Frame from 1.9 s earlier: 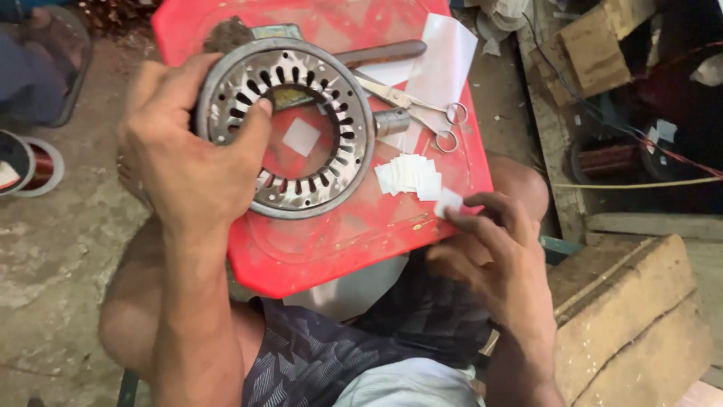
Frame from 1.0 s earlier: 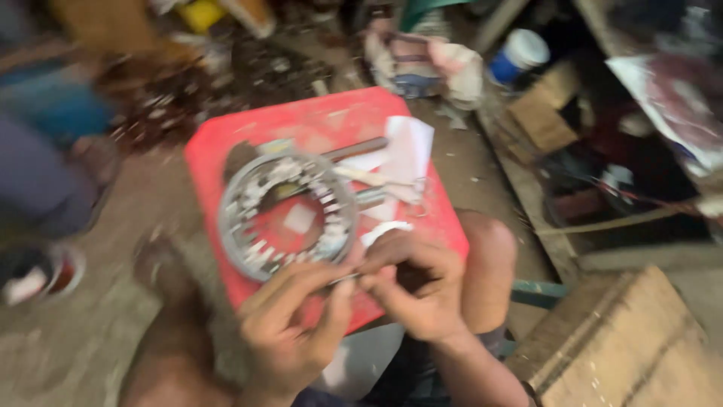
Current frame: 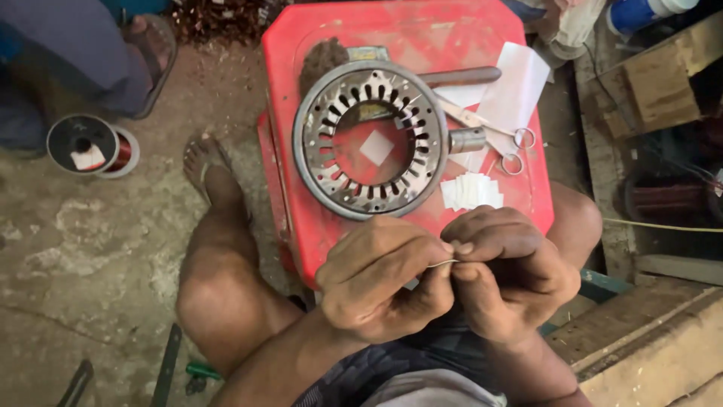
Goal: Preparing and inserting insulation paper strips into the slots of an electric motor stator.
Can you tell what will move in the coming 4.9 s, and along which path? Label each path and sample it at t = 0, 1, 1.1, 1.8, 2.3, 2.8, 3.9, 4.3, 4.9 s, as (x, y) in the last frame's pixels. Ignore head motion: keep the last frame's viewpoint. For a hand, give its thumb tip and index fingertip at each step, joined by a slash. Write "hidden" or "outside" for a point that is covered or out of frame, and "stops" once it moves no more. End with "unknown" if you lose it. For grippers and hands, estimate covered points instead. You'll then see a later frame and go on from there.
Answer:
small white insulation paper piece: (443, 262) (436, 227) (438, 227) (422, 224) (451, 250) (455, 242) (442, 226) (420, 245) (427, 233)
left hand: (445, 251)/(438, 238) (424, 226)/(424, 213) (425, 226)/(424, 209) (416, 224)/(421, 216) (441, 258)/(443, 228) (445, 239)/(440, 232) (437, 223)/(424, 215) (423, 267)/(396, 249) (421, 225)/(434, 214)
right hand: (457, 261)/(465, 250) (449, 228)/(464, 227) (449, 221)/(467, 221) (449, 226)/(463, 220) (457, 241)/(482, 236) (464, 241)/(470, 239) (437, 221)/(468, 208) (478, 202)/(486, 208) (439, 235)/(458, 224)

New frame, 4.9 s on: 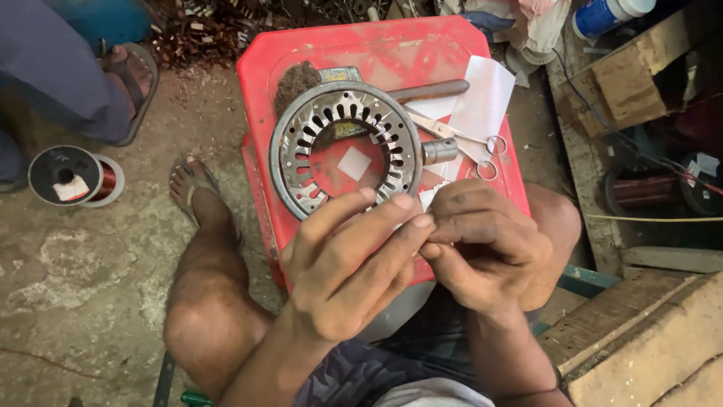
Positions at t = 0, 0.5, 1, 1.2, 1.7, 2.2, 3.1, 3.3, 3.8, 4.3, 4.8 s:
small white insulation paper piece: (411, 236) (415, 228) (412, 205) (410, 224) (415, 236) (423, 263) (422, 254) (420, 246) (405, 237) (437, 238) (423, 246)
left hand: (405, 230)/(416, 218) (403, 220)/(399, 208) (406, 237)/(397, 213) (402, 231)/(401, 213) (409, 239)/(406, 223) (424, 260)/(410, 248) (415, 251)/(411, 241) (413, 244)/(412, 239) (401, 238)/(404, 225) (428, 237)/(419, 227) (411, 235)/(413, 227)
right hand: (423, 238)/(440, 227) (429, 223)/(431, 218) (431, 219)/(439, 222) (416, 244)/(442, 225) (449, 241)/(443, 224) (446, 256)/(449, 245) (435, 248)/(440, 241) (439, 251)/(441, 248) (431, 239)/(438, 228) (445, 231)/(463, 232) (450, 224)/(431, 228)

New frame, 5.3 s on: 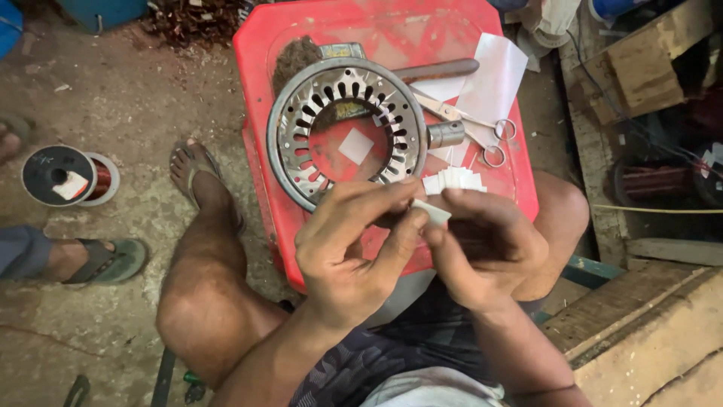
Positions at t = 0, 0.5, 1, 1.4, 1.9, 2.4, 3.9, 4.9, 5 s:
round slotted metal motor stator: (347, 137) (347, 137) (347, 137) (347, 137) (347, 137) (347, 137) (350, 122) (405, 156) (403, 155)
small white insulation paper piece: (430, 211) (432, 214) (408, 231) (420, 228) (432, 225) (452, 266) (443, 213) hidden hidden
left hand: (417, 213)/(409, 194) (425, 211)/(413, 204) (404, 239)/(390, 232) (410, 204)/(414, 184) (422, 219)/(415, 208) (434, 238)/(440, 224) (329, 116)/(278, 84) (417, 182)/(393, 134) (415, 181)/(391, 136)
right hand: (432, 234)/(455, 194) (447, 198)/(453, 197) (450, 198)/(457, 195) (426, 213)/(442, 202) (446, 231)/(447, 217) (462, 235)/(450, 225) (445, 215)/(466, 207) (440, 178)/(451, 170) (435, 174)/(448, 166)

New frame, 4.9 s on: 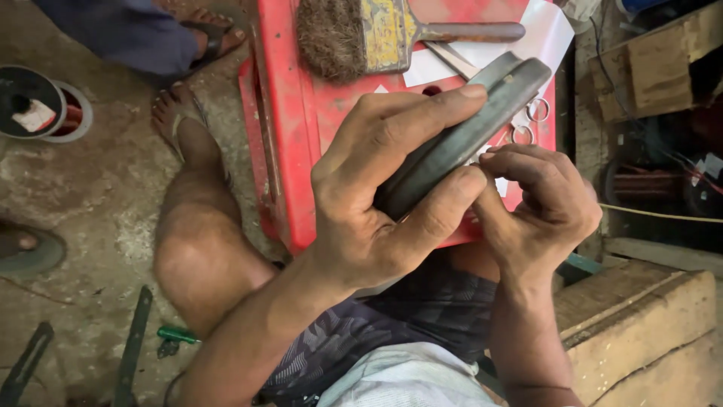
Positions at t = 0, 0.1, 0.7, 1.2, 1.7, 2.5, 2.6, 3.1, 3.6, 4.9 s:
round slotted metal motor stator: (461, 138) (458, 136) (460, 134) (462, 144) (471, 162) (481, 233) (484, 215) (475, 233) (473, 216) (364, 92)
left hand: (470, 173)/(456, 107) (468, 171)/(453, 109) (470, 163)/(454, 104) (470, 173)/(458, 114) (475, 202)/(468, 136) (475, 282)/(469, 221) (470, 260)/(466, 178) (447, 233)/(443, 229) (452, 261)/(469, 194) (329, 67)/(317, 5)
right hand: (476, 167)/(493, 160) (471, 161)/(491, 154) (482, 164)/(487, 159) (501, 168)/(508, 170) (497, 172)/(503, 163) (504, 190)/(512, 186) (500, 196)/(513, 188) (513, 216)/(527, 216) (496, 198)/(509, 194) (474, 262)/(520, 208)

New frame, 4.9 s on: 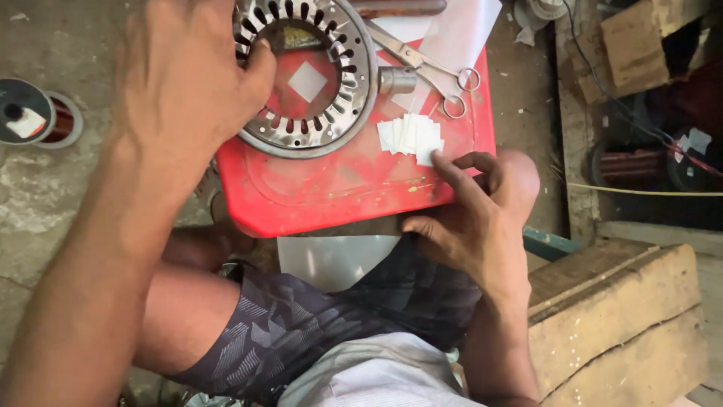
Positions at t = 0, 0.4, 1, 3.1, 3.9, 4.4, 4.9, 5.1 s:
round slotted metal motor stator: (291, 68) (316, 57) stops
small white insulation paper piece: (429, 147) (536, 253) hidden hidden (628, 393) (403, 159) (388, 162) (381, 166)
left hand: (255, 45)/outside (322, 91)/(271, 11) (340, 141)/(327, 127) unknown
right hand: (413, 219)/(444, 162) (418, 197)/(433, 191) (439, 192)/(454, 186) unknown

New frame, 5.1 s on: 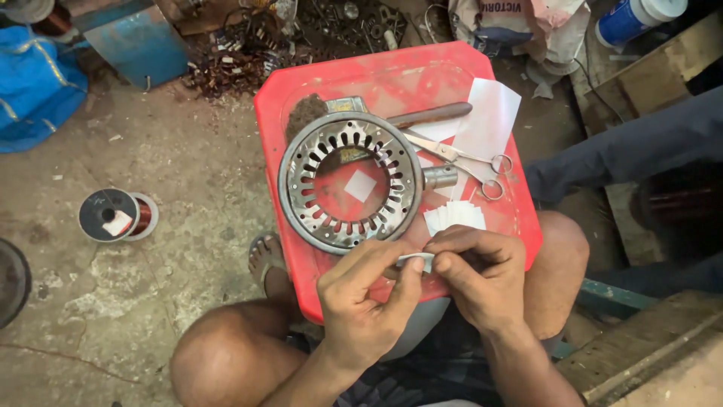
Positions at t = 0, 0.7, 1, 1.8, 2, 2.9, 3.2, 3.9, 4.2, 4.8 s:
small white insulation paper piece: (415, 260) (414, 278) (400, 269) (393, 281) (391, 279) (395, 290) (400, 296) (391, 300) (393, 273) (397, 282)
left hand: (415, 259)/(414, 248) (413, 274)/(408, 264) (395, 272)/(393, 260) (387, 285)/(388, 272) (387, 282)/(387, 271) (386, 293)/(394, 281) (396, 303)/(387, 292) (377, 292)/(387, 286) (382, 284)/(379, 270) (389, 280)/(380, 276)
right hand: (440, 259)/(436, 250) (423, 275)/(430, 267) (426, 272)/(427, 266) (407, 287)/(418, 275) (407, 278)/(422, 273) (406, 297)/(421, 280) (410, 290)/(423, 284) (409, 287)/(404, 285) (406, 269)/(411, 261) (411, 275)/(417, 269)

